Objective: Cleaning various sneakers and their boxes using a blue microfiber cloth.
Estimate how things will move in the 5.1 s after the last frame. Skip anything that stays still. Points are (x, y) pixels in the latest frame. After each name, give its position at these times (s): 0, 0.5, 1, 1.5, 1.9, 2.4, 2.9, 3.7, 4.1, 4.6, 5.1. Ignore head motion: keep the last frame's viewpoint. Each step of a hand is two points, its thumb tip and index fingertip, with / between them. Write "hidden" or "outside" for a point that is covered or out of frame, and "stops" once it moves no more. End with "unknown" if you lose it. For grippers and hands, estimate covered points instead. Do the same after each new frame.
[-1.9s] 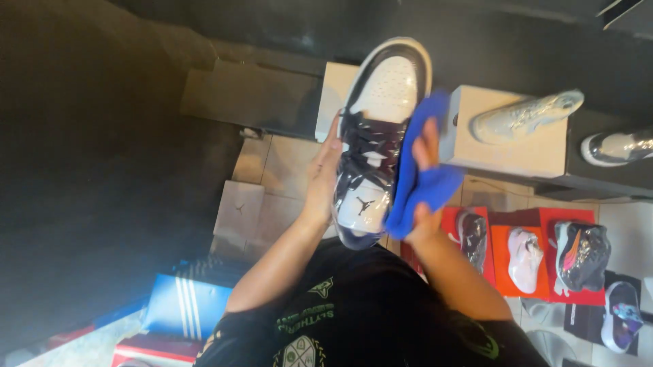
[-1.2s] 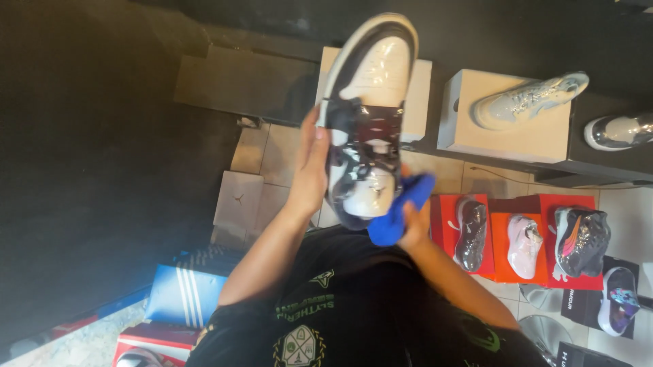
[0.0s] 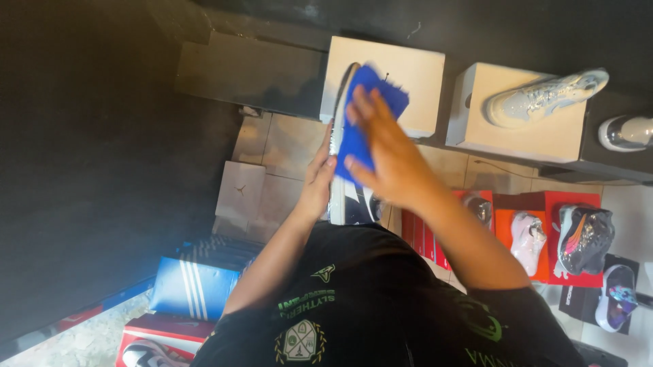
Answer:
black and white Jordan sneaker: (347, 148) (353, 167) (350, 127) (345, 112) (341, 109) (342, 112) (365, 191) (359, 150) (368, 114) (356, 110) (350, 119)
blue microfiber cloth: (367, 117) (380, 131) (378, 134) (373, 165) (372, 172) (374, 159) (388, 118) (380, 138) (374, 156) (386, 172) (407, 183)
left hand: (335, 156)/(335, 124) (349, 170)/(353, 136) (346, 139)/(339, 108) (323, 122)/(314, 90) (310, 123)/(300, 97) (332, 136)/(319, 101) (351, 162)/(355, 128) (329, 144)/(353, 129) (336, 129)/(355, 123) (319, 104)/(345, 94) (314, 122)/(339, 109)
right hand: (347, 164)/(346, 109) (360, 172)/(358, 126) (354, 174)/(358, 125) (353, 217)/(341, 175) (343, 221)/(336, 185) (350, 198)/(342, 164) (371, 149)/(366, 108) (359, 187)/(353, 160) (360, 207)/(360, 195) (357, 222)/(352, 188) (397, 194)/(441, 144)

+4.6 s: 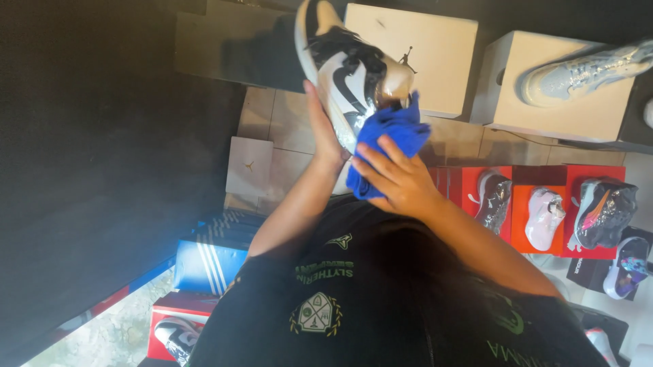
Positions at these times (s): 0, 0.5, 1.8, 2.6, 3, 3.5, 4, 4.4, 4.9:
black and white Jordan sneaker: (349, 80) (341, 90) (360, 125) (366, 116) (343, 115) (340, 150) (341, 119) (345, 132) (360, 169)
blue microfiber cloth: (388, 143) (410, 153) (405, 80) (415, 95) (400, 93) (373, 117) (386, 137) (404, 129) (407, 114)
left hand: (308, 79)/(336, 63) (305, 99)/(329, 81) (334, 117)/(347, 111) (325, 118)/(341, 110) (314, 112)/(329, 99) (336, 98)/(348, 99) (332, 101)/(353, 105) (339, 110)/(361, 118) (356, 126)/(369, 124)
right hand: (362, 199)/(353, 164) (400, 166)/(444, 105) (373, 92)/(412, 32) (419, 84)/(419, 45) (377, 138)/(377, 66) (360, 184)/(338, 157) (380, 176)/(384, 122) (385, 174)/(380, 134) (383, 149)/(373, 122)

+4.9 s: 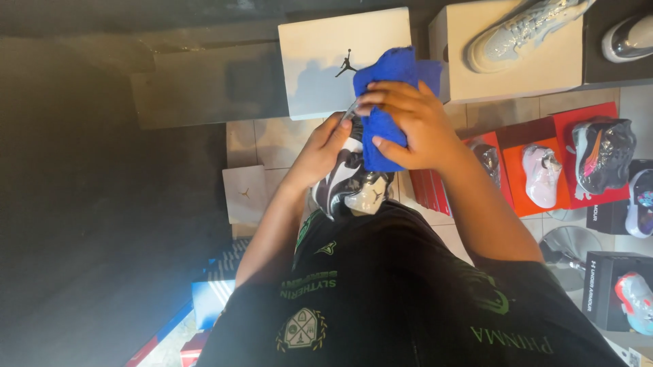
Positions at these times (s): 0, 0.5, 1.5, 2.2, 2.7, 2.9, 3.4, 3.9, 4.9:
black and white Jordan sneaker: (352, 163) (351, 120) (344, 123) (355, 95) (352, 107) (359, 127) (359, 120) (374, 125) (384, 145)
blue microfiber cloth: (393, 104) (394, 136) (384, 120) (367, 149) (364, 158) (407, 107) (398, 99) (417, 151) (412, 96)
left hand: (346, 120)/(360, 119) (321, 105)/(332, 102) (310, 114)/(330, 123) (290, 127)/(307, 137) (321, 102)/(340, 117) (324, 105)/(342, 120) (333, 107)/(351, 114) (346, 109)/(354, 106) (371, 158)/(368, 119)
right hand: (371, 140)/(361, 114) (394, 142)/(385, 96) (371, 153)/(370, 101) (356, 214)/(334, 174) (358, 224)/(335, 187) (394, 131)/(391, 85) (381, 108)/(389, 57) (406, 122)/(397, 124) (422, 76)/(433, 48)

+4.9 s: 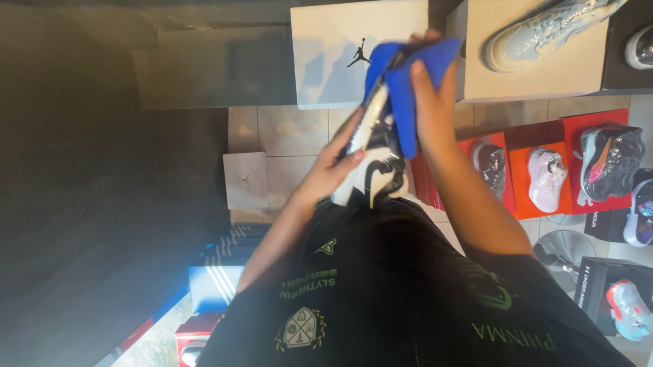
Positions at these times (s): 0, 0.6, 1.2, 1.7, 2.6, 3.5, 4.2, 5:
black and white Jordan sneaker: (377, 138) (377, 137) (358, 140) (347, 128) (351, 152) (361, 151) (351, 139) (365, 117)
blue microfiber cloth: (406, 87) (405, 66) (374, 92) (373, 90) (380, 91) (408, 90) (376, 159) (386, 139)
left hand: (364, 152)/(360, 111) (366, 148)/(361, 106) (341, 143)/(331, 101) (317, 143)/(328, 104) (323, 145)/(340, 125) (332, 150)/(343, 124) (332, 142)/(341, 117) (356, 130)/(348, 96)
right hand: (416, 66)/(428, 34) (398, 60)/(428, 9) (357, 101)/(383, 32) (360, 93)/(365, 47) (362, 90)/(380, 86) (388, 79)/(407, 74) (364, 181)/(369, 176) (363, 149)/(375, 149)

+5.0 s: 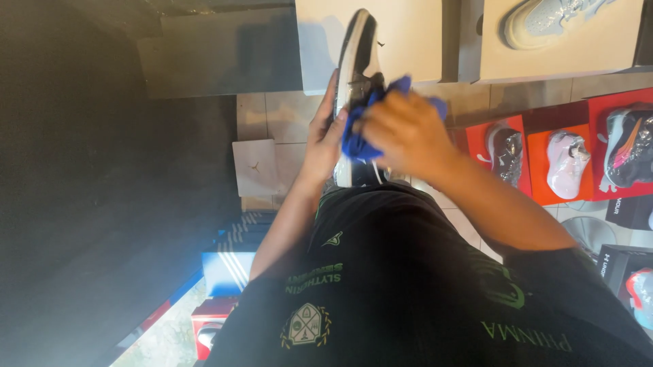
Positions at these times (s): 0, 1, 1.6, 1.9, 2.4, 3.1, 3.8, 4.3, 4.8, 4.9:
black and white Jordan sneaker: (355, 97) (311, 79) (344, 90) (315, 77) (296, 77) (314, 96) (334, 86) (321, 88) (349, 91) (342, 77)
blue microfiber cloth: (377, 120) (371, 122) (364, 87) (348, 123) (363, 123) (388, 128) (402, 130) (383, 84) (399, 133) (383, 123)
left hand: (346, 112)/(336, 74) (313, 111)/(269, 91) (347, 116)/(314, 76) (308, 104)/(273, 77) (259, 89)/(239, 73) (272, 92)/(297, 67) (292, 73)/(333, 63) (277, 79)/(319, 69) (310, 96)/(305, 68) (303, 94)/(303, 69)
right hand: (354, 132)/(366, 132) (355, 121)/(365, 112) (342, 67)/(360, 57) (333, 120)/(340, 119) (348, 125)/(357, 124) (369, 143)/(382, 135) (389, 136)/(401, 121) (360, 77)/(374, 53) (393, 81)/(338, 85) (373, 86)/(364, 78)

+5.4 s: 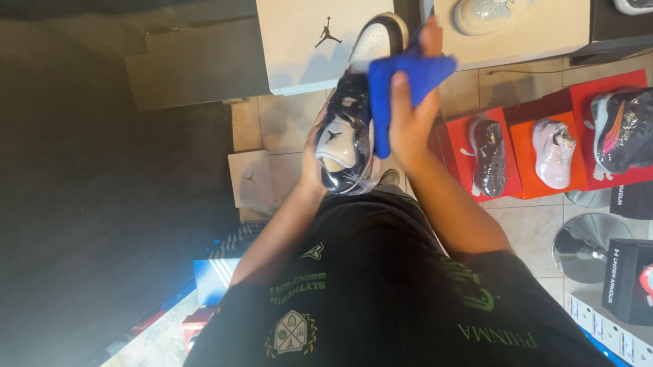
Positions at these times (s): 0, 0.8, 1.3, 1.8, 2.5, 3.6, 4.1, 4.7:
black and white Jordan sneaker: (353, 107) (354, 127) (360, 147) (347, 134) (350, 103) (359, 77) stops
blue microfiber cloth: (403, 90) (389, 148) (409, 195) (403, 192) (398, 140) (428, 157) (419, 159) (419, 163)
white Jordan shoebox: (329, 36) (329, 36) (329, 36) (329, 36) (329, 36) (368, 72) (387, 71) (340, 98)
left hand: (334, 131)/(339, 98) (321, 135)/(315, 110) (342, 151)/(334, 133) (311, 120)/(319, 133) (328, 134)/(340, 139) (301, 116)/(292, 100) (316, 119)/(303, 106) (298, 120)/(285, 107)
right hand: (403, 73)/(430, 33) (396, 125)/(386, 122) (344, 209)/(349, 171) (376, 201)/(374, 164) (410, 104)/(402, 105) (417, 140)/(423, 129) (407, 146)/(418, 116) (415, 138)/(416, 130)

